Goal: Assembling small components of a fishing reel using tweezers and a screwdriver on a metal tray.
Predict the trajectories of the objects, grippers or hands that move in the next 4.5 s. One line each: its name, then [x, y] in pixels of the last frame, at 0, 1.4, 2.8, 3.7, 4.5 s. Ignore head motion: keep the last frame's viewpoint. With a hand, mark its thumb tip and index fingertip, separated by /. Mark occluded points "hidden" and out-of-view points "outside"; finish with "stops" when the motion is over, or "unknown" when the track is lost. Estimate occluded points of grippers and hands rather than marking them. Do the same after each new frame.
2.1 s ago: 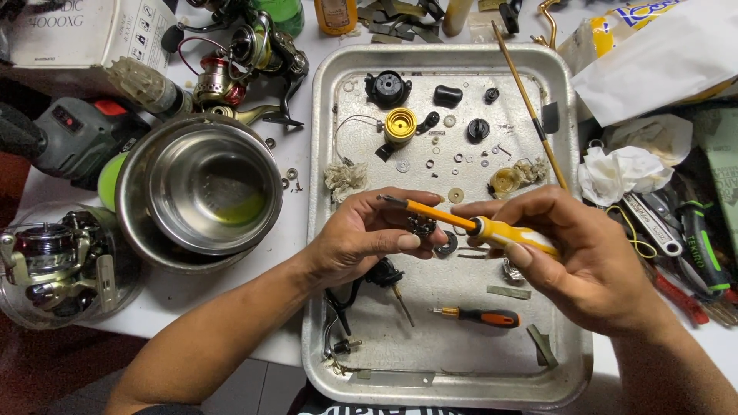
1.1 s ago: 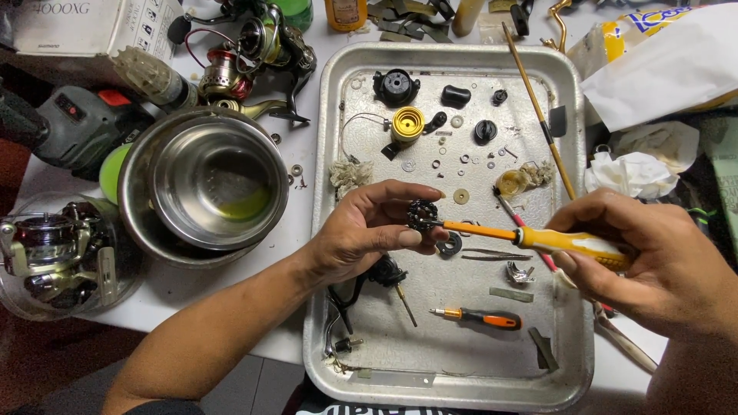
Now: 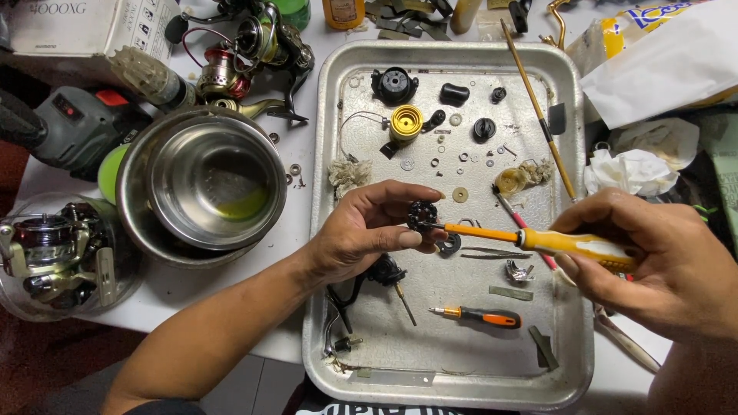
yellow-handled screwdriver: [528, 240] [534, 219] [517, 239] [506, 249] [506, 251]
left hand: [416, 241]/[436, 197] [423, 218]/[441, 181] [417, 213]/[439, 184] [424, 221]/[438, 189] [425, 222]/[440, 190]
right hand: [563, 260]/[559, 239] [565, 242]/[565, 218] [525, 259]/[550, 242] [508, 268]/[532, 252] [507, 269]/[529, 256]

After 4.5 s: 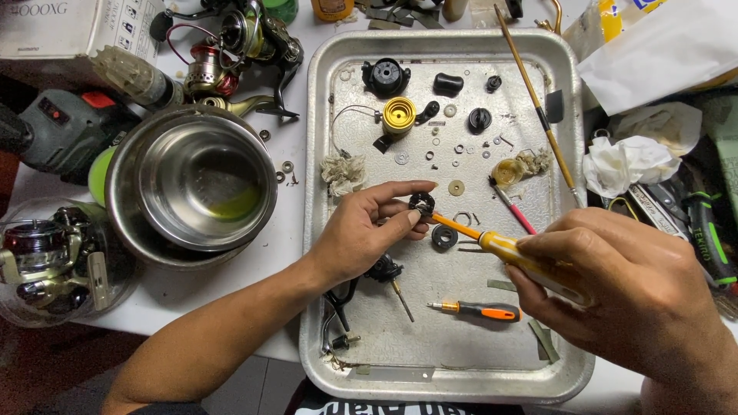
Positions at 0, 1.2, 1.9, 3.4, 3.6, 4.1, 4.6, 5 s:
yellow-handled screwdriver: [499, 246] [498, 247] [498, 245] [520, 241] [518, 242] [521, 243] [510, 248] [507, 247]
right hand: [501, 265]/[523, 250] [504, 270]/[523, 245] [503, 268]/[523, 249] [528, 259]/[551, 244] [526, 261]/[550, 246] [529, 263]/[552, 247] [517, 268]/[540, 255] [514, 265]/[537, 251]

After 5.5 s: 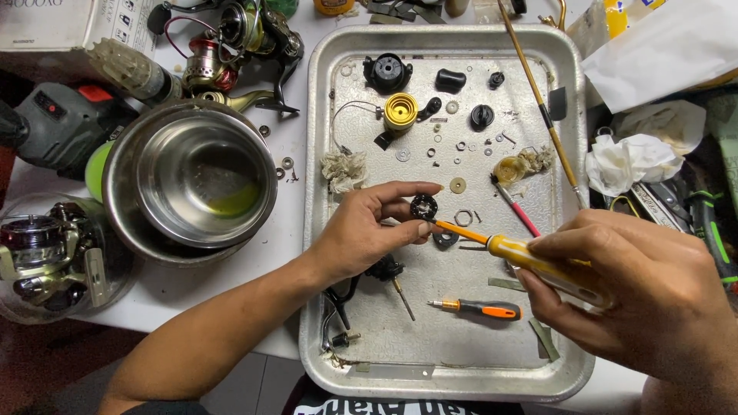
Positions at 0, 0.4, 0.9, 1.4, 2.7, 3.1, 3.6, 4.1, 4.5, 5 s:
yellow-handled screwdriver: [507, 249] [509, 249] [517, 247] [513, 245] [514, 248] [513, 248] [520, 247] [519, 246] [529, 244] [507, 175]
small black round roller clutch: [423, 207] [424, 208] [424, 208] [424, 208] [423, 208] [423, 207] [424, 204] [418, 199] [416, 198] [411, 194]
right hand: [514, 270]/[537, 254] [517, 270]/[541, 253] [525, 271]/[548, 253] [518, 267]/[544, 251] [521, 268]/[547, 251] [522, 269]/[543, 254] [531, 267]/[551, 247] [530, 266]/[548, 244] [542, 266]/[559, 242] [520, 204]/[538, 173]

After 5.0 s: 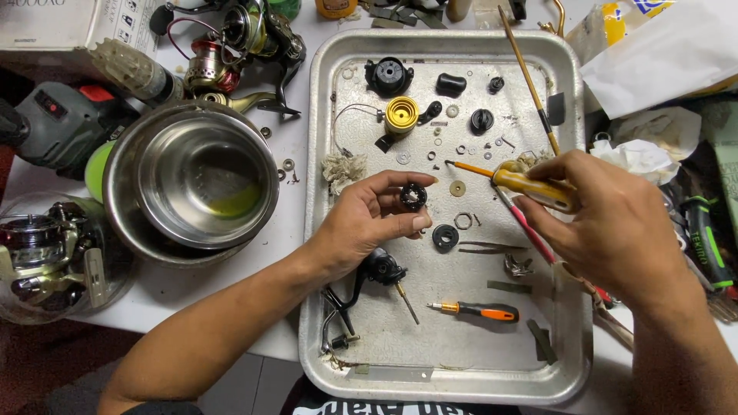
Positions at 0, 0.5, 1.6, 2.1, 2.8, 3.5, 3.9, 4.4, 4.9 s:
yellow-handled screwdriver: [507, 179] [506, 220] [474, 206] stops
small black round roller clutch: [413, 196] [416, 201] [425, 215] [426, 216] [429, 223] stops
metal tweezers: [492, 248] [492, 248] [472, 232] [478, 233] [471, 241] [473, 233] [470, 223] [462, 230] [460, 235]
left hand: [427, 224]/[433, 182] [429, 229]/[435, 186] [436, 243]/[447, 201] [435, 244]/[449, 202] [435, 250]/[453, 210] [436, 254]/[453, 208] [436, 248]/[451, 200] [438, 249]/[452, 204] [440, 250]/[452, 207]
right hand: [521, 207]/[538, 177] [523, 247]/[556, 233] [473, 243]/[466, 224] [480, 233]/[468, 208] [471, 249]/[466, 236] [481, 238]/[475, 230] [476, 232]/[479, 218] [467, 232]/[470, 221] [465, 234]/[470, 227]

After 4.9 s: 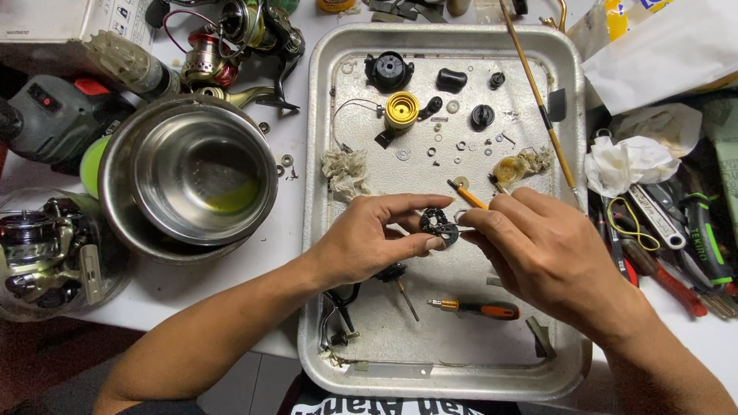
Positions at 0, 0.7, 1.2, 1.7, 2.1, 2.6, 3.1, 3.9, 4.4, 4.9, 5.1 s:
small black round roller clutch: [432, 222] [434, 223] [434, 224] [434, 224] [434, 224] [434, 223] [435, 227] [441, 236] [446, 254] [443, 253] [442, 248]
metal tweezers: [464, 229] [460, 231] [459, 233] [460, 233] [460, 233] [473, 232] [494, 213] [473, 238] [466, 262] stops
left hand: [440, 246]/[453, 203] [439, 247]/[452, 204] [439, 248]/[452, 205] [440, 247]/[452, 205] [440, 247]/[452, 205] [440, 249]/[452, 205] [442, 252]/[457, 209] [440, 260]/[462, 214] [441, 278]/[473, 249] [436, 275]/[467, 231] [435, 271]/[467, 226]
right hand: [466, 229]/[471, 223] [467, 232]/[468, 226] [467, 233]/[467, 228] [467, 231]/[470, 231] [470, 231]/[470, 229] [481, 239]/[481, 226] [486, 231]/[493, 203] [458, 259]/[458, 218] [454, 271]/[436, 237] [453, 266]/[447, 238] [454, 262]/[445, 232]

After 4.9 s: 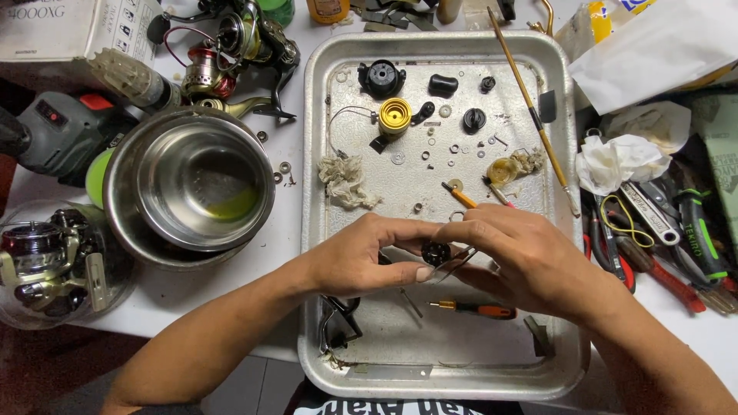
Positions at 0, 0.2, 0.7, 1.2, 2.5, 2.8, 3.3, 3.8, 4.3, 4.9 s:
small black round roller clutch: [436, 252] [434, 248] [437, 233] [433, 237] [431, 245] [432, 244] [427, 231] [424, 225] [422, 234] [424, 238]
metal tweezers: [459, 259] [460, 256] [463, 242] [462, 249] [466, 251] [472, 250] [478, 236] [478, 233] [468, 244] [471, 250]
left hand: [429, 274]/[459, 231] [428, 271]/[458, 226] [435, 263]/[448, 196] [430, 260]/[443, 216] [434, 270]/[446, 225] [434, 270]/[446, 225] [427, 257]/[437, 212] [426, 251]/[433, 204] [427, 265]/[425, 218] [430, 268]/[423, 219]
right hand: [446, 266]/[439, 238] [447, 262]/[438, 233] [446, 247]/[449, 218] [449, 256]/[446, 222] [473, 259]/[465, 236] [479, 258]/[471, 235] [485, 245]/[470, 242] [488, 243]/[475, 231] [447, 259]/[445, 239] [451, 255]/[446, 241]

